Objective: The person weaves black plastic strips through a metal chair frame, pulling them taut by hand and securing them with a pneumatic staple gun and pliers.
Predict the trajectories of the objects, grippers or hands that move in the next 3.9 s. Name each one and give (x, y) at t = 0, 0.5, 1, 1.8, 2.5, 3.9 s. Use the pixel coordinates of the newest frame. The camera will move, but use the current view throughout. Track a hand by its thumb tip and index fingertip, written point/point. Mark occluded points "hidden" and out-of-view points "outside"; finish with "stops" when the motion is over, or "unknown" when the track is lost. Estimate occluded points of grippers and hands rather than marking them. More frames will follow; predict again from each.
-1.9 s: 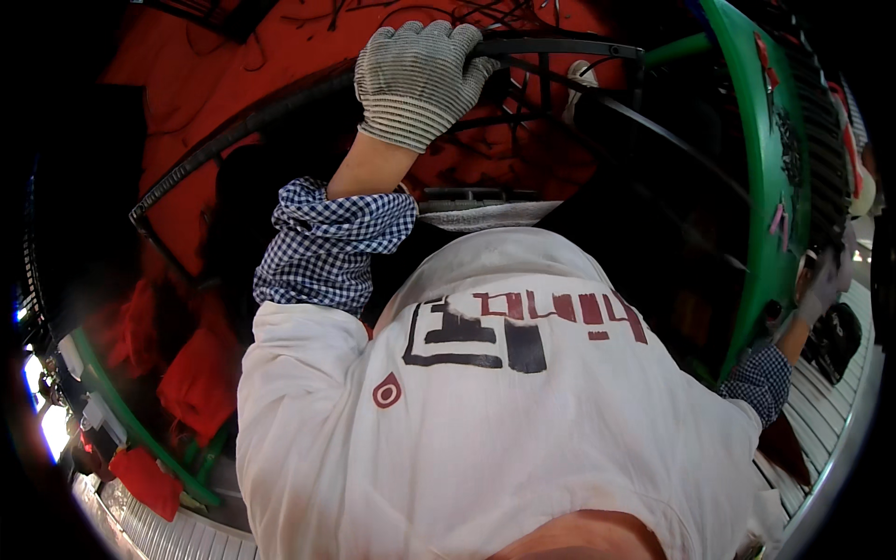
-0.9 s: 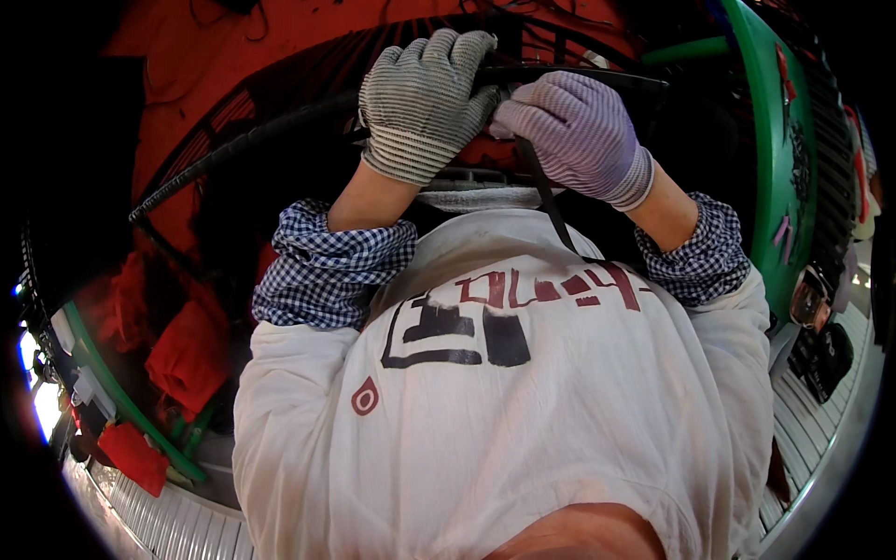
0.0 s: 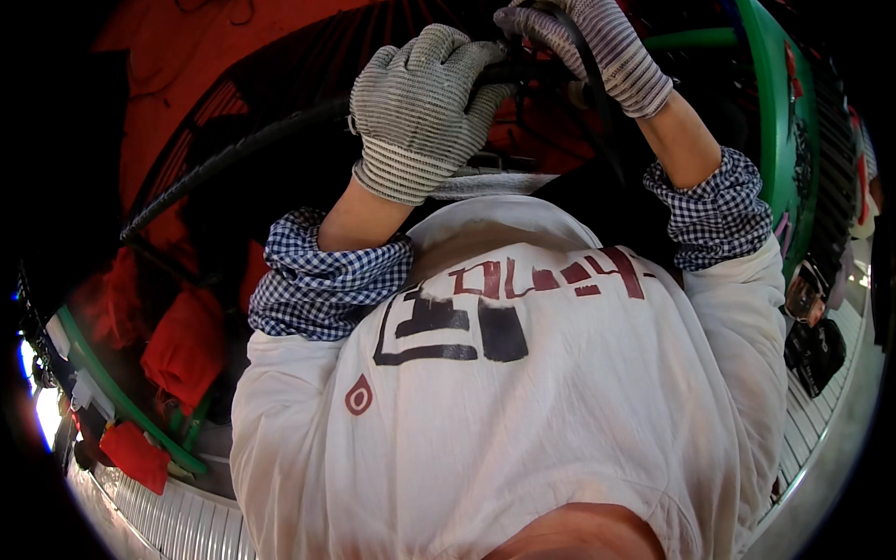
black metal chair frame with woven strips: (385, 133) (393, 114) (400, 124) (404, 123) (390, 128) (439, 80)
long black plastic strip: (577, 42) (555, 56) (527, 76) (537, 153) (509, 52) (517, 131)
left hand: (496, 83)/(486, 49) (497, 90)/(500, 52) (500, 89)/(498, 54) (493, 89)/(484, 59) (502, 76)/(471, 53) (393, 20)/(392, 19)

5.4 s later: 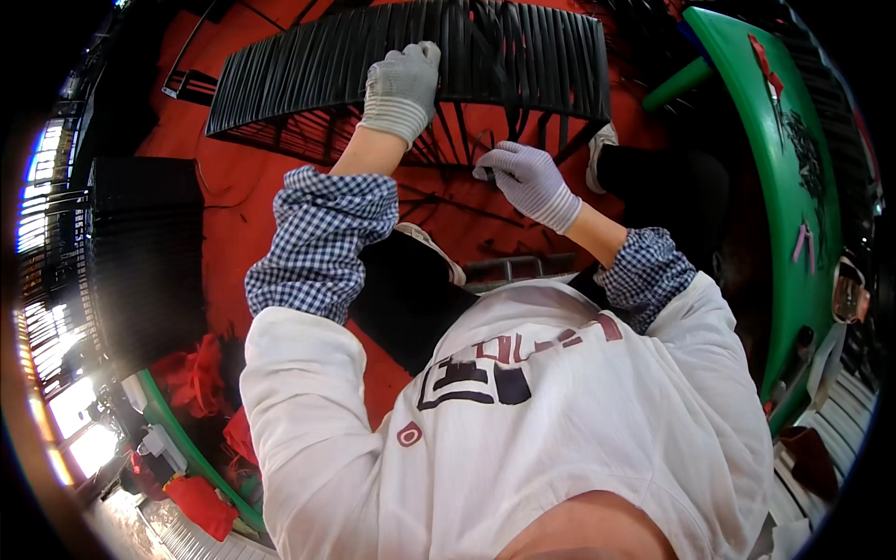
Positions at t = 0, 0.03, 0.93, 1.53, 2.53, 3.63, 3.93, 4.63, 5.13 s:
black metal chair frame with woven strips: (420, 84) (422, 82) (411, 73) (412, 96) (400, 117) (394, 133) (404, 144) (416, 163) (432, 199)
long black plastic strip: (490, 174) (495, 178) (524, 227) (486, 83) (500, 83) (461, 43) (452, 35) (511, 106) (462, 67)
left hand: (418, 89)/(423, 44) (421, 88)/(424, 42) (631, 25)/(633, 2) (350, 22)/(335, 26) (361, 35)/(339, 29) (379, 75)/(348, 54) (398, 97)/(360, 70) (592, 163)/(589, 156) (159, 81)/(183, 59)
right hand: (495, 166)/(484, 163) (498, 170)/(487, 166) (528, 217)/(506, 210) (484, 67)/(472, 71) (503, 49)/(480, 50) (447, 12)/(432, 17) (457, 30)/(445, 36) (456, 46)/(456, 45) (469, 79)/(489, 84)

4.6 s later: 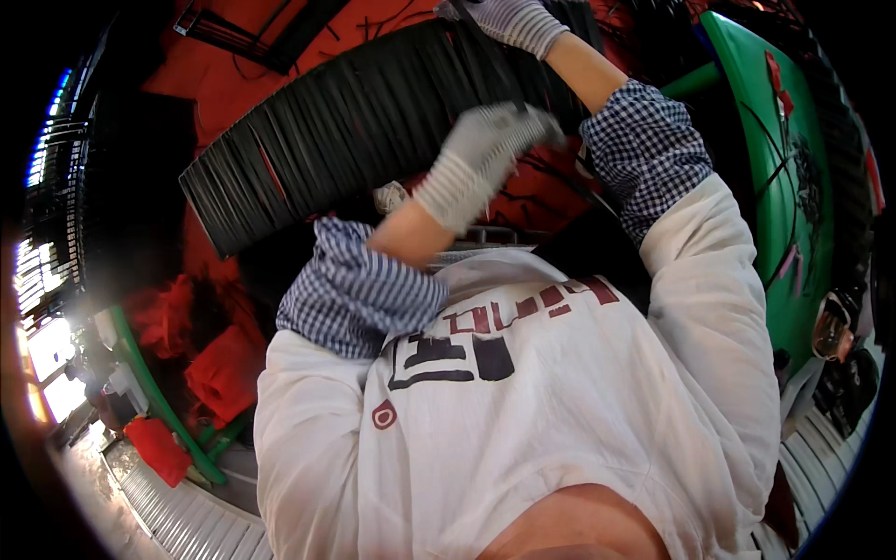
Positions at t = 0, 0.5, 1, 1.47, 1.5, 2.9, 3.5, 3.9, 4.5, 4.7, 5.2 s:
black metal chair frame with woven strips: (392, 112) (404, 151) (409, 164) (410, 158) (407, 160) (420, 131) (415, 95) (433, 111) (438, 128) stops
long black plastic strip: (490, 63) (448, 24) (459, 44) (498, 52) (503, 57) (466, 144) (487, 144) (498, 145) (492, 84) stops
left hand: (561, 121)/(563, 118) (163, 21)/(189, 2) (401, 102)/(380, 80) (418, 120)/(400, 89) (417, 123)/(400, 93) (412, 71)/(395, 76) (427, 69)/(410, 68) (455, 95)/(436, 90) (445, 94)/(431, 88) (445, 92)/(431, 86) (455, 93)/(440, 92)
right hand: (448, 5)/(450, 5) (453, 36)/(475, 43) (463, 62)/(477, 68) (486, 70)/(511, 79) (483, 74)/(505, 81) (474, 160)/(471, 149) (487, 152)/(489, 148) (497, 155)/(502, 155) (490, 76)/(506, 81) (488, 73)/(498, 77) (489, 88)/(499, 93)

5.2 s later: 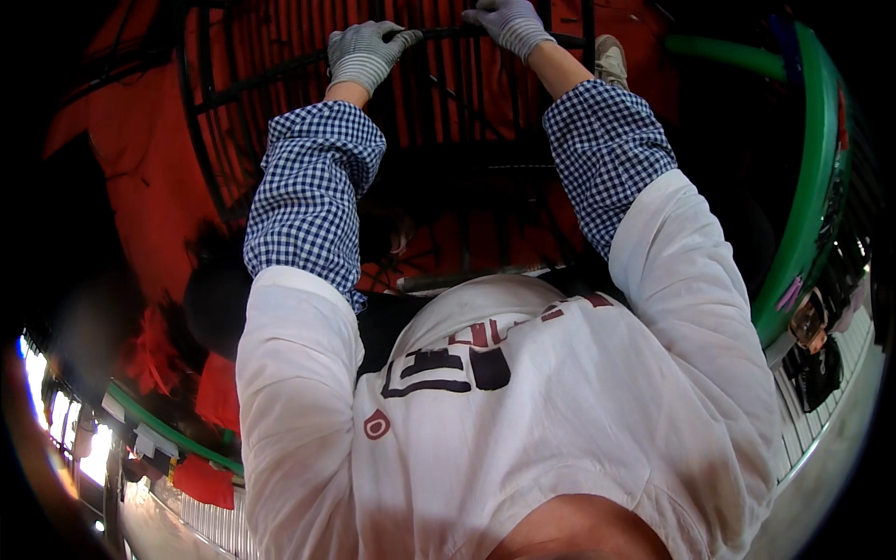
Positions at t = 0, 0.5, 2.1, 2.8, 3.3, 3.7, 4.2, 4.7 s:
black metal chair frame with woven strips: (413, 91) (421, 59) stops
long black plastic strip: (472, 21) (471, 26) (474, 25) (489, 43) (493, 48) (497, 54) (485, 37) (520, 70)
left hand: (421, 34)/(396, 29) (469, 46)/(461, 28) (473, 19)/(473, 14) (491, 43)/(488, 39) (491, 46)/(491, 43) (492, 41)/(491, 35) (489, 40)/(488, 38) (480, 30)/(481, 32)
right hand: (471, 22)/(484, 29) (480, 32)/(480, 29) (472, 5)/(478, 5) (494, 67)/(476, 48) (498, 69)/(492, 54) (492, 67)/(491, 62) (502, 45)/(485, 35) (529, 39)/(516, 38)

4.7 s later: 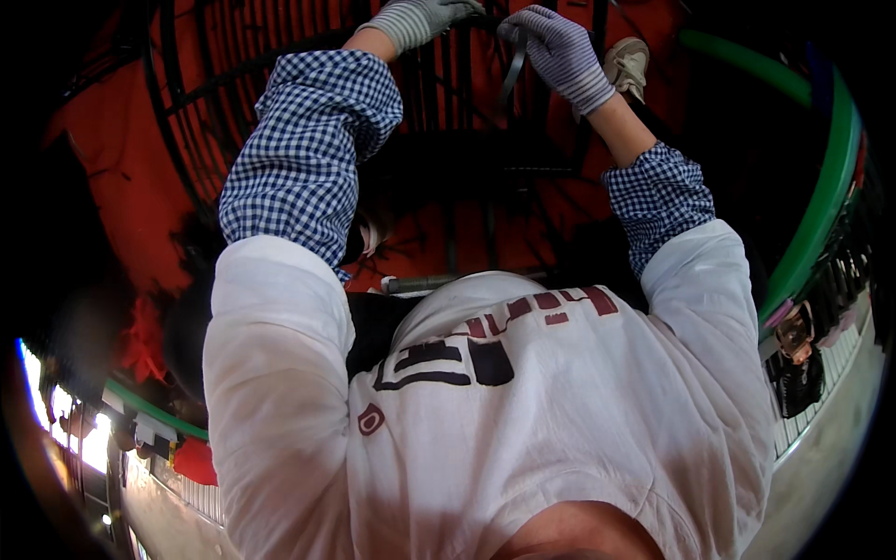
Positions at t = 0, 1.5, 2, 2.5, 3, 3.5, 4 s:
long black plastic strip: (514, 67) (492, 23) outside outside outside outside hidden
pneumatic staple gun with orange hose: hidden hidden hidden hidden hidden (736, 347) (721, 364)
left hand: (471, 16)/(472, 17) (483, 24)/(489, 16) outside (482, 8)/(469, 4) outside outside outside
right hand: (527, 31)/(511, 31) (506, 43)/(480, 29) outside/(500, 1) outside (829, 233)/(839, 225) (740, 334)/(739, 339) (741, 359)/(738, 363)

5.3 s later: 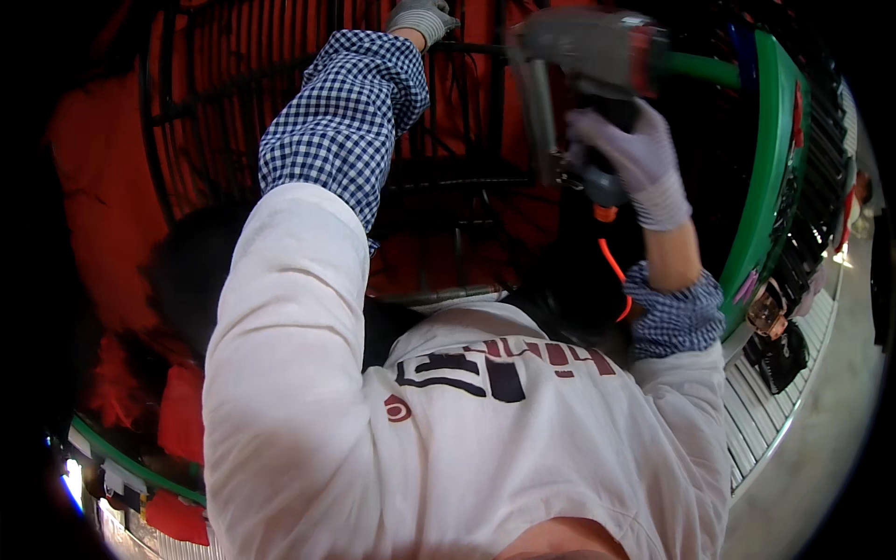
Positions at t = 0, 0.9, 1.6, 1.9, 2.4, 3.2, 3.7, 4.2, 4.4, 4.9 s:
black metal chair frame with woven strips: (343, 91) (343, 91) (343, 91) (343, 91) (343, 91) (350, 123) (368, 110) stops
pneumatic staple gun with orange hose: (585, 77) (515, 70) (501, 66) (515, 56) (763, 335) (735, 373) (714, 397) stops
pink-handled pliers: (746, 286) (746, 286) (746, 286) (746, 286) (746, 286) (724, 249) (534, 191) (511, 147) stops
left hand: (452, 24)/(437, 27) (462, 19)/(447, 19) (459, 19)/(441, 21) (446, 13)/(430, 20) (361, 40)/(357, 46) (351, 119)/(323, 118) (392, 126)/(351, 119) (405, 117)/(363, 99) stops
right hand: (578, 117)/(576, 100) (501, 96)/(510, 92) (493, 91)/(504, 86) (504, 81)/(518, 79) (742, 314)/(747, 318) (729, 240)/(739, 236) (552, 217)/(555, 182) (524, 169)/(527, 135) stops

